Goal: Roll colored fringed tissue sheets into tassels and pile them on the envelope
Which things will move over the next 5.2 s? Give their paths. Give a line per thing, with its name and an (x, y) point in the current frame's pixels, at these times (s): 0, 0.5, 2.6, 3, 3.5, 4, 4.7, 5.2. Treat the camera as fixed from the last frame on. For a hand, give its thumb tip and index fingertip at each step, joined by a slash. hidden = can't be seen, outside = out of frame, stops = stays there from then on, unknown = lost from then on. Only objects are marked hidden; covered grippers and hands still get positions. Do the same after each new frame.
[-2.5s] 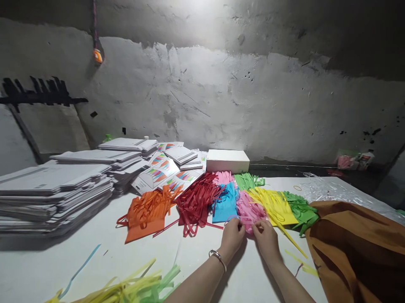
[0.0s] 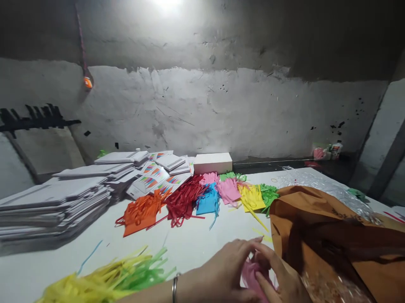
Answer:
pink fringed tissue sheet: (254, 278) outside outside outside outside outside outside outside
left hand: (253, 285)/(260, 241) outside/(206, 285) outside outside outside outside outside outside
right hand: (257, 273)/(251, 249) outside outside outside outside outside outside outside

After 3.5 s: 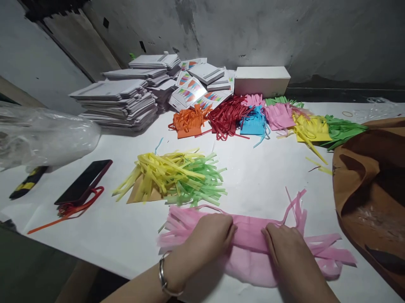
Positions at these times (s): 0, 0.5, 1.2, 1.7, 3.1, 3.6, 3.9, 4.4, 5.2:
pink fringed tissue sheet: (249, 233) (246, 227) (246, 232) (245, 230) (243, 233) (246, 229) (248, 229) (241, 234) (248, 239)
left hand: (232, 227)/(228, 238) (231, 216)/(228, 224) (236, 238)/(239, 242) (229, 222)/(227, 230) (234, 233)/(235, 239) (229, 224)/(228, 231) (232, 230)/(234, 235) (232, 231)/(232, 239) (235, 236)/(237, 242)
right hand: (269, 232)/(269, 246) (269, 245)/(251, 238) (265, 245)/(251, 241) (267, 226)/(264, 238) (264, 242)/(252, 243) (267, 225)/(266, 233) (263, 224)/(268, 233) (251, 237)/(248, 245) (264, 261)/(257, 247)

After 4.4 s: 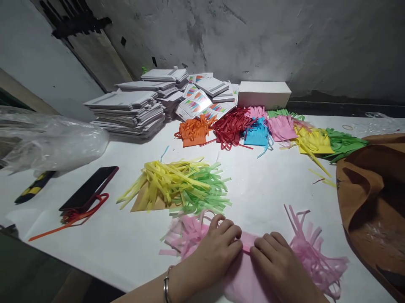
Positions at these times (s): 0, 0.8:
pink fringed tissue sheet: (246, 247) (254, 254)
right hand: (258, 251)/(254, 261) (272, 278)/(263, 262)

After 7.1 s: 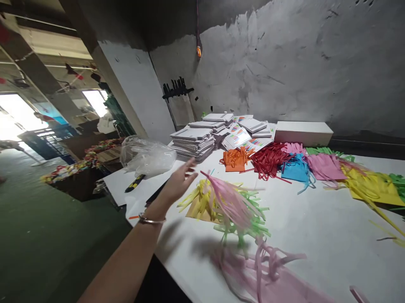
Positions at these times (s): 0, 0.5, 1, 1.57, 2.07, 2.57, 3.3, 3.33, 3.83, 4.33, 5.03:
pink fringed tissue sheet: (229, 202) (204, 196) stops
pink fringed tissue sheet: (278, 282) outside outside outside outside outside outside outside outside outside outside
left hand: (199, 175)/(201, 169) outside (284, 299)/outside (279, 284)/outside outside (282, 297)/outside (284, 288)/(289, 294) (287, 290)/(292, 294) outside (277, 301)/outside outside

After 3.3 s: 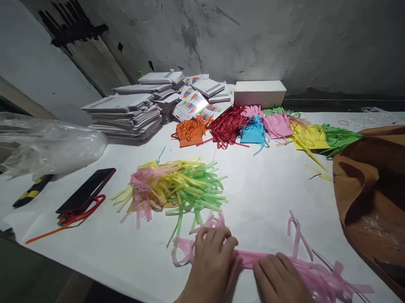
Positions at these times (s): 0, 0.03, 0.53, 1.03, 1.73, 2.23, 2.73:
pink fringed tissue sheet: (249, 259) (249, 259) (249, 267) (253, 265) (250, 271) (249, 270) (256, 270)
left hand: (234, 250)/(239, 253) (236, 252)/(241, 253) (238, 262)/(243, 270) (229, 262)/(233, 271) (237, 263)/(241, 271) stops
right hand: (266, 274)/(253, 271) (265, 274)/(253, 271) (262, 279)/(256, 274) (280, 255)/(276, 267) (265, 270)/(255, 272) (263, 277)/(252, 278) (281, 272)/(273, 272)

